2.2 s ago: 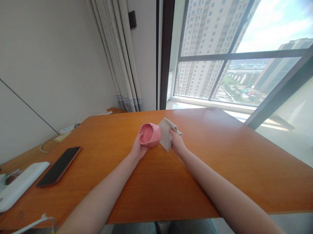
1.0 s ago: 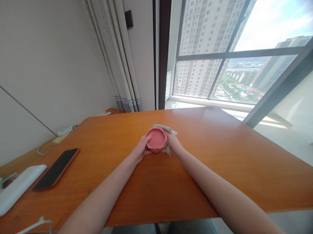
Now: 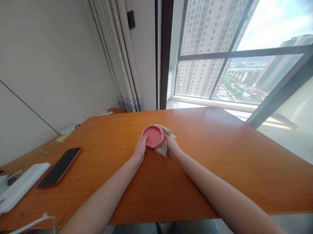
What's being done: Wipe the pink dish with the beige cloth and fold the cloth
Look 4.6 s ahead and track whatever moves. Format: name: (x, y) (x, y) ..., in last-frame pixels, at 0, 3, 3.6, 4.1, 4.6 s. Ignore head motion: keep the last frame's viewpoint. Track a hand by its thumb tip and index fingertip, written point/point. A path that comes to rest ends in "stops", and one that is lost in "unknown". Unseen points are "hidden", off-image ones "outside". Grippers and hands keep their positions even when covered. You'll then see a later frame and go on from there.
pink faceted dish: (153, 137) (195, 123) (209, 127) stops
beige cloth: (164, 141) (160, 146) (160, 147) (160, 146) (149, 139)
left hand: (149, 135)/(150, 133) (159, 150)/(161, 146) (164, 160)/(164, 147) (162, 152)/(167, 150) (131, 132)/(129, 128)
right hand: (162, 130)/(159, 127) (206, 123)/(205, 121) (218, 127)/(220, 126) (221, 126)/(226, 124) (159, 147)/(158, 141)

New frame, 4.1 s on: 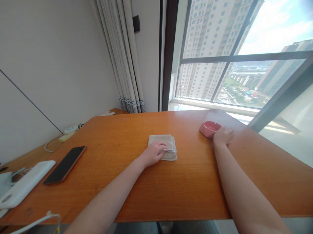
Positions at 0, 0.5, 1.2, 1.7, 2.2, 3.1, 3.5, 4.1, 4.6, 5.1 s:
beige cloth: (163, 147) (153, 139) (157, 141) (157, 140) (150, 141) (155, 141) (156, 142) (207, 152) (231, 155) (231, 155)
left hand: (165, 152)/(170, 150) (135, 133)/(133, 128) (145, 139)/(143, 135) (138, 139)/(136, 139) (128, 138)/(127, 139) (166, 146)/(166, 144) (158, 145)/(157, 137) (158, 146)/(157, 139) (157, 142)/(158, 139) (156, 135)/(156, 137)
right hand: (223, 128)/(228, 127) (162, 148)/(161, 142) (164, 141)/(168, 134) (166, 139)/(169, 133) (163, 143)/(168, 135) (170, 140)/(167, 135) (159, 140)/(157, 133) (185, 153)/(187, 142) (188, 145)/(187, 135) (157, 135)/(154, 133)

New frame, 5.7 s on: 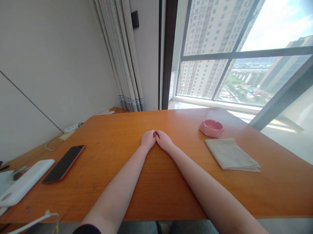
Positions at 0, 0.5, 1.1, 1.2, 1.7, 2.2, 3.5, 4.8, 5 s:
pink faceted dish: (212, 129) (212, 129) (212, 129) (212, 129) (211, 127) (178, 127) (105, 136) stops
beige cloth: (230, 154) (230, 154) (230, 154) (230, 154) (230, 154) (230, 154) (226, 153) (85, 166) (85, 166)
left hand: (155, 135)/(156, 136) (155, 135)/(156, 136) (157, 135)/(156, 137) (157, 135)/(156, 137) (157, 135)/(156, 137) (170, 141)/(171, 130) (110, 141)/(107, 134) (133, 160)/(134, 161) (160, 144)/(161, 144)
right hand: (156, 135)/(153, 134) (156, 135)/(153, 135) (170, 127)/(169, 119) (183, 124)/(185, 115) (204, 130)/(209, 130) (176, 135)/(178, 136) (214, 146)/(216, 145) (168, 139)/(164, 138) (165, 132)/(162, 133)

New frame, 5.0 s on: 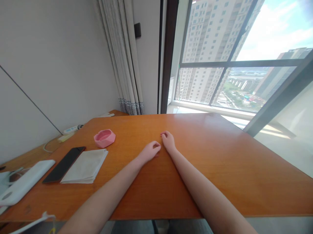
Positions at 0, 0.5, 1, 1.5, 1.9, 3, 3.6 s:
pink faceted dish: (105, 138) (105, 138) (105, 138) (105, 138) (105, 138) (132, 132) (160, 141)
left hand: (159, 147)/(160, 147) (160, 141)/(159, 141) (161, 142)/(160, 142) (161, 142)/(160, 142) (161, 142)/(160, 142) (137, 137)/(134, 138) (167, 150)/(164, 149)

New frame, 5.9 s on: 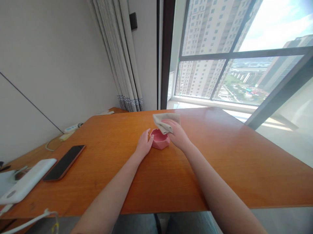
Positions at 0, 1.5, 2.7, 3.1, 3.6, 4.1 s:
pink faceted dish: (160, 139) (154, 129) (150, 132) stops
beige cloth: (165, 122) (160, 136) (155, 138) stops
left hand: (153, 135)/(152, 130) (154, 135)/(150, 131) (146, 135)/(145, 124) (150, 133)/(141, 125) (147, 132)/(140, 120) (148, 135)/(145, 122)
right hand: (166, 130)/(161, 127) (158, 142)/(155, 140) (155, 143)/(153, 144) stops

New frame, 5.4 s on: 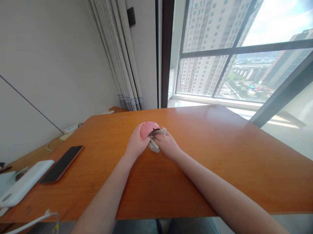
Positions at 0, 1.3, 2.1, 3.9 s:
beige cloth: (156, 138) (155, 134) (161, 132) (159, 131)
left hand: (149, 135)/(147, 123) (150, 131)/(150, 125) (149, 131)/(154, 125) (151, 132)/(148, 129)
right hand: (153, 140)/(152, 143) (156, 143)/(150, 132) (161, 137)/(157, 133) (159, 136)/(156, 131)

